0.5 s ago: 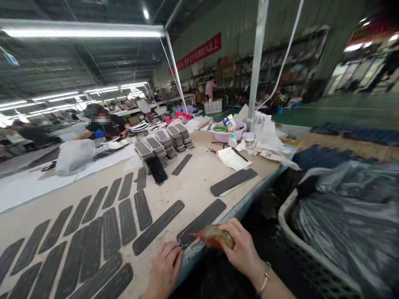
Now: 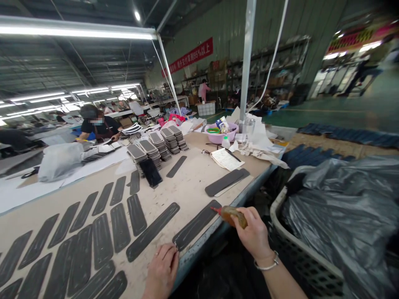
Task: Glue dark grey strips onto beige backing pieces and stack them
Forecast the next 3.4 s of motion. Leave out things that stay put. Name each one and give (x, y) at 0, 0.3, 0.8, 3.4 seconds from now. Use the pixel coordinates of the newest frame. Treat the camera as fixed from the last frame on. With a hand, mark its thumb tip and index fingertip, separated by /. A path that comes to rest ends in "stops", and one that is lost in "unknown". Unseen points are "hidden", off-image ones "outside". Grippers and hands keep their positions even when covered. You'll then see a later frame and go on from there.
glue squeeze bottle with red nozzle: (232, 217) (229, 220) (240, 213) (243, 214)
dark grey strip: (197, 224) (197, 224) (197, 224) (188, 165)
left hand: (176, 255)/(179, 251) (177, 254)/(179, 251) (177, 254)/(179, 250) (180, 177)/(180, 178)
right hand: (237, 218)/(237, 213) (234, 220)/(234, 216) (243, 212)/(244, 209) (251, 211)/(248, 207)

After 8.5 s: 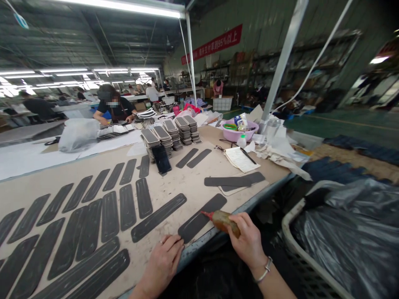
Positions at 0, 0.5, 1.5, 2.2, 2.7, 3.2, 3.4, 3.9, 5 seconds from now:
glue squeeze bottle with red nozzle: (224, 222) (240, 207) (215, 241) (241, 217) (239, 214) (251, 211) (251, 209) (250, 209) (267, 213)
dark grey strip: (202, 218) (202, 218) (202, 218) (202, 218) (202, 218) (202, 218) (202, 218) (202, 218) (206, 198)
left hand: (179, 248)/(186, 241) (180, 248)/(186, 242) (181, 248)/(187, 244) (182, 247)/(186, 242) (182, 247)/(186, 242) (185, 243)/(187, 242) (186, 241)/(188, 242) (186, 240)/(187, 242) (176, 205)/(176, 209)
right hand: (230, 225)/(228, 220) (244, 209)/(246, 205) (222, 240)/(221, 237) (245, 219)/(244, 214) (243, 217)/(242, 211) (257, 213)/(259, 209) (256, 208)/(259, 206) (254, 209)/(256, 206) (273, 211)/(275, 210)

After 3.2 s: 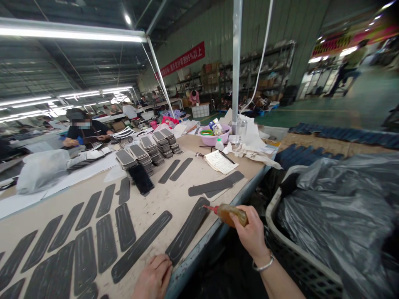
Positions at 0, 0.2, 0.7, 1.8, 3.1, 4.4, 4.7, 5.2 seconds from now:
glue squeeze bottle with red nozzle: (229, 214) (230, 211) (230, 212) (245, 211) (246, 211) (237, 216) (219, 230) (187, 248)
dark grey strip: (188, 230) (188, 230) (188, 230) (186, 211) (191, 170) stops
dark grey strip: (211, 187) (211, 187) (211, 187) (211, 187) (211, 187) (193, 223) (188, 226) (188, 226)
left hand: (171, 267)/(174, 265) (171, 265)/(175, 265) (172, 263)/(174, 265) (153, 228)/(154, 233) (183, 183)/(184, 183) (176, 242)/(175, 246) (166, 263)/(170, 259) (162, 267)/(169, 259)
right hand: (235, 215)/(236, 210) (234, 210)/(236, 207) (233, 211)/(234, 208) (249, 209)/(252, 206) (253, 208)/(252, 205) (245, 214)/(245, 209) (223, 229)/(226, 220) (195, 249)/(191, 245)

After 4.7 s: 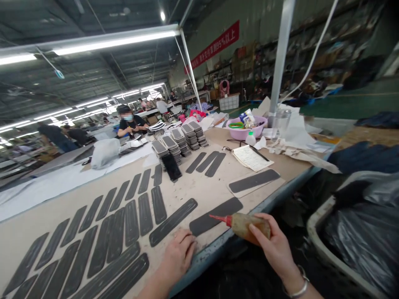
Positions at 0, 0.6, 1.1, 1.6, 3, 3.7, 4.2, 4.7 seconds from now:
glue squeeze bottle with red nozzle: (247, 227) (213, 235) (229, 221) (251, 208) (252, 215) (248, 213) (256, 207) (260, 209)
right hand: (253, 227)/(256, 218) (221, 238)/(217, 233) (236, 224)/(233, 219) (255, 210)/(257, 206) (256, 219)/(257, 213) (252, 217)/(252, 212) (260, 208)/(262, 206) (264, 210)/(267, 207)

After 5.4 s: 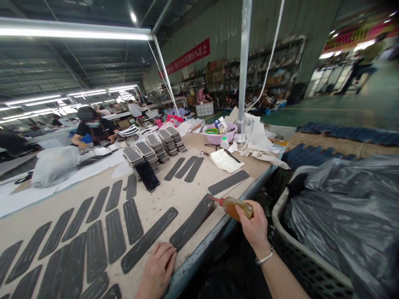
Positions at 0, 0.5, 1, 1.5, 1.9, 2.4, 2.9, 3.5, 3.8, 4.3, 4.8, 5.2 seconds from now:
glue squeeze bottle with red nozzle: (236, 208) (225, 220) (225, 219) (232, 215) (231, 213) (231, 211) (211, 223) (213, 226) (238, 211) (243, 205) (244, 207) (219, 230)
dark grey strip: (192, 223) (192, 223) (192, 224) (178, 202) (169, 194) stops
dark grey strip: (229, 182) (229, 182) (229, 182) (229, 182) (229, 182) (229, 182) (229, 182) (229, 182) (229, 182) (231, 181) (216, 203) (199, 228)
left hand: (174, 255)/(177, 251) (174, 255)/(177, 251) (171, 253)/(177, 253) (156, 212)/(157, 214) (149, 207)/(150, 208) (146, 214)/(149, 214) (219, 239)/(209, 214) (218, 231)/(212, 216) (217, 210)/(213, 201) (215, 194)/(214, 197) (197, 217)/(197, 219) (176, 262)/(180, 253)
right hand: (239, 207)/(243, 204) (228, 217)/(229, 214) (227, 218)/(232, 212) (234, 212)/(239, 208) (234, 210)/(238, 206) (234, 207)/(237, 203) (220, 220)/(210, 220) (223, 232)/(217, 217) (246, 214)/(240, 210) (250, 207)/(248, 202) (251, 210)/(249, 202) (224, 230)/(226, 217)

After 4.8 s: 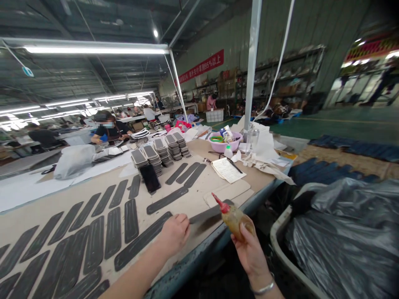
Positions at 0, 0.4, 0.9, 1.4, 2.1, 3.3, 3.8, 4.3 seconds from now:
glue squeeze bottle with red nozzle: (236, 221) (208, 241) (187, 257) (179, 259) (213, 227) (186, 261) (222, 234) (195, 250)
dark grey strip: (210, 213) (190, 237) (186, 234) stops
left hand: (189, 224)/(189, 226) (162, 268)/(168, 260) (158, 269)/(165, 267) (159, 267)/(164, 269) (160, 266)/(165, 265) stops
right hand: (242, 225)/(243, 216) (212, 242)/(217, 229) (194, 259)/(193, 248) (190, 261)/(184, 252) (217, 229)/(217, 222) (195, 261)/(192, 253) (226, 238)/(227, 230) (205, 251)/(201, 243)

